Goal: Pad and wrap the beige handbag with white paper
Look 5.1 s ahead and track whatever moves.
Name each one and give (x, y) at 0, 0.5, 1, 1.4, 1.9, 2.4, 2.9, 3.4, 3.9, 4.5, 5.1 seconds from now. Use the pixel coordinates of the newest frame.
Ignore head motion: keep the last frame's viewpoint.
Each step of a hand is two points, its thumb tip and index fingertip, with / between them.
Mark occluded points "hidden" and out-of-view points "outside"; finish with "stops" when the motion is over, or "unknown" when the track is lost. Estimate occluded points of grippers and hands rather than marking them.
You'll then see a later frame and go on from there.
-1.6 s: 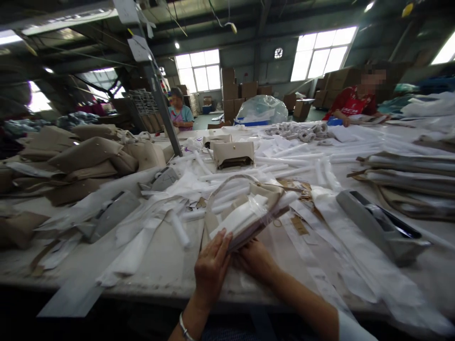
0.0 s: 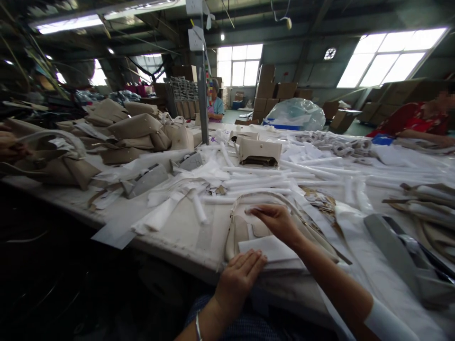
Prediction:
beige handbag with white paper padding: (270, 241) (278, 241) (279, 244) (279, 245) (280, 244) (280, 243) (281, 243) (281, 246) stops
translucent white paper strip: (249, 218) (255, 251) (256, 254) (254, 250) (255, 248) (255, 244) (256, 245) (255, 247) (255, 250) (255, 247) (255, 245)
left hand: (256, 269)/(266, 258) (249, 267)/(252, 253) (248, 268)/(259, 252) (248, 270)/(259, 254) (253, 272)/(261, 255) (253, 272)/(259, 253) (249, 271)/(263, 267) (250, 272)/(263, 263) (251, 271)/(262, 259) stops
right hand: (251, 211)/(247, 211) (272, 278)/(256, 275) (268, 293)/(259, 289) (267, 296)/(256, 294) (265, 278)/(262, 259) (263, 268)/(258, 249) (271, 274)/(265, 254) (266, 276)/(266, 267) (269, 289)/(271, 275) (260, 277)/(262, 284) (260, 277)/(260, 283)

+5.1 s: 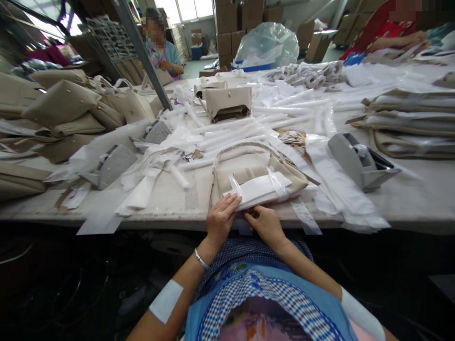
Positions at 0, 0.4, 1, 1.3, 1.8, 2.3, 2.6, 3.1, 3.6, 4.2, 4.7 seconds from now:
right hand: (244, 213)/(245, 217) (255, 227)/(244, 220) (257, 227)/(244, 220) (252, 223)/(240, 218) (256, 219)/(247, 211) (249, 227)/(237, 227) (256, 230)/(242, 231) (250, 211)/(240, 213) (240, 200)/(241, 198) (239, 199)/(239, 189) (240, 204)/(239, 191)

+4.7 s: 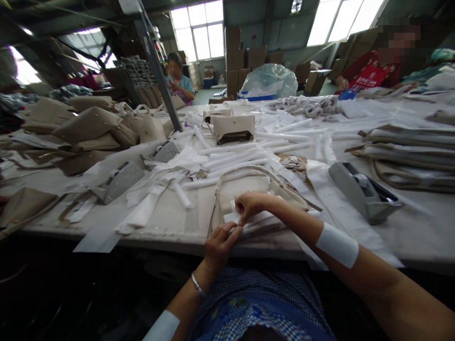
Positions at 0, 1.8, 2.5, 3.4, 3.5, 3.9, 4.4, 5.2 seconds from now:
piece of clear tape: hidden hidden (411, 206) (246, 228) (245, 229) (244, 232) (244, 232) (240, 227)

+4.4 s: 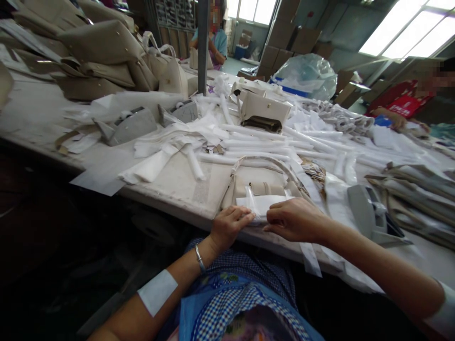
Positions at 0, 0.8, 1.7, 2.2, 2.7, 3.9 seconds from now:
piece of clear tape: (259, 221) (255, 215) (259, 217) (260, 221) (264, 232) (251, 198)
right hand: (268, 227)/(279, 228) (255, 216)/(266, 212) (273, 211)/(270, 218) (286, 225)/(272, 228) (288, 243)/(276, 247) (249, 185)/(250, 183)

